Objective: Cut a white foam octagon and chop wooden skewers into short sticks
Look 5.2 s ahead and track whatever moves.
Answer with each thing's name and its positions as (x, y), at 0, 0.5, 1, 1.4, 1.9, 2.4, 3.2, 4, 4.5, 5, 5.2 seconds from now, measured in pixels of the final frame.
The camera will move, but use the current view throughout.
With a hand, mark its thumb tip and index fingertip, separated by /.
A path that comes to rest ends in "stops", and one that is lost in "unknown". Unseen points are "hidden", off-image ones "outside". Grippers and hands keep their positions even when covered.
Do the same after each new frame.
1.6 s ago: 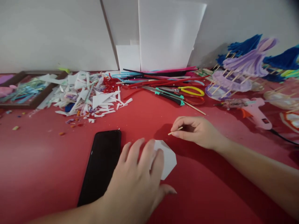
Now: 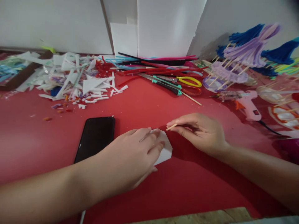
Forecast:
short wooden stick: (172, 127) (168, 131) (168, 131) (167, 131) (167, 131) (167, 132) stops
left hand: (153, 163)/(164, 146) (150, 156)/(162, 145) stops
right hand: (174, 129)/(173, 125) (170, 132)/(165, 131) (171, 132)/(167, 134) (170, 132)/(168, 133) (170, 133)/(169, 135) (170, 133)/(168, 135) (170, 134)/(169, 136) (169, 135)/(167, 136) (169, 133)/(164, 132) (170, 131)/(163, 133) (170, 131)/(164, 134)

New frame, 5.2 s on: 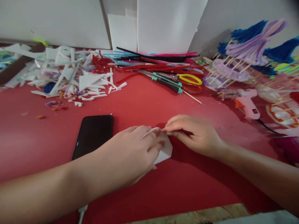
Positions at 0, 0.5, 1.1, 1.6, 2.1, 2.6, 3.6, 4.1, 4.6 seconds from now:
white foam octagon: (158, 146) (158, 146) (158, 146) (158, 146) (158, 146) (158, 146) (158, 146) (158, 146) (157, 140)
short wooden stick: (165, 131) (165, 131) (165, 131) (167, 132) (166, 131) (166, 131) (168, 130) (172, 128) (188, 101)
right hand: (171, 130)/(164, 133) (169, 129)/(165, 132) (166, 131)/(165, 133) (168, 133)/(164, 129) (171, 132)/(164, 134) (171, 132)/(167, 133) (174, 131)/(170, 131) (177, 126)/(175, 124) (190, 98)/(194, 96)

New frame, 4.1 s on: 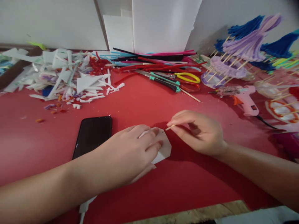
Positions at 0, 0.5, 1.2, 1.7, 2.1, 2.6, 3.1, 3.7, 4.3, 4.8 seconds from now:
white foam octagon: (157, 146) (155, 140) (153, 132) (155, 144) stops
short wooden stick: (170, 128) (186, 100) (181, 108) (171, 122) (169, 126) (166, 127) stops
right hand: (175, 125)/(173, 123) (188, 97)/(192, 94) (181, 108)/(183, 105) (173, 124)/(171, 120) (173, 127)/(169, 125) (171, 127)/(164, 129) (171, 128)/(162, 131) (169, 126)/(165, 128) (173, 125)/(167, 130) (169, 125)/(166, 127)

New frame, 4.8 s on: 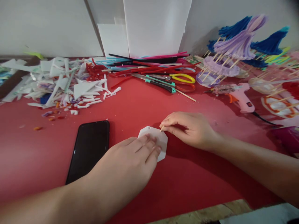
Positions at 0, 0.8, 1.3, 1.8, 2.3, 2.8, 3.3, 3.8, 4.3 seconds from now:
short wooden stick: (162, 129) (162, 130) (161, 130) (161, 130) (162, 130) (162, 129) (162, 130) (176, 124) (168, 127)
right hand: (165, 127)/(162, 129) (166, 130)/(162, 133) (166, 130)/(160, 132) (166, 131)/(159, 132) (171, 127)/(161, 121) (165, 131)/(161, 130) (166, 131)/(161, 134) (176, 128)/(175, 121) (171, 129)/(168, 128)

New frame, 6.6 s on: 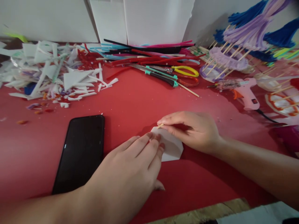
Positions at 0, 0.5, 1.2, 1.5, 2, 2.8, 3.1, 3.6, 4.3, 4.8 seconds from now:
white foam octagon: (166, 144) (166, 144) (161, 146) (157, 143) (150, 136) stops
left hand: (159, 182)/(161, 147) (158, 173)/(161, 148) (145, 148)/(154, 147) (147, 156)/(149, 137) (145, 151)/(153, 129) (149, 146)/(159, 129) (148, 147)/(158, 129) stops

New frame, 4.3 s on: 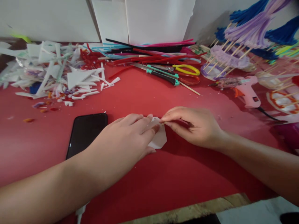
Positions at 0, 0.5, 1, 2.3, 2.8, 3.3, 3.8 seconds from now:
short wooden stick: (163, 122) (162, 122) (162, 122) (164, 122) (163, 122) (178, 114) (168, 129)
right hand: (169, 122)/(161, 122) (168, 122)/(162, 122) (169, 122)/(163, 123) (166, 123)/(160, 121) (167, 121)/(163, 124) (179, 114)/(176, 106) (174, 129)/(168, 131)

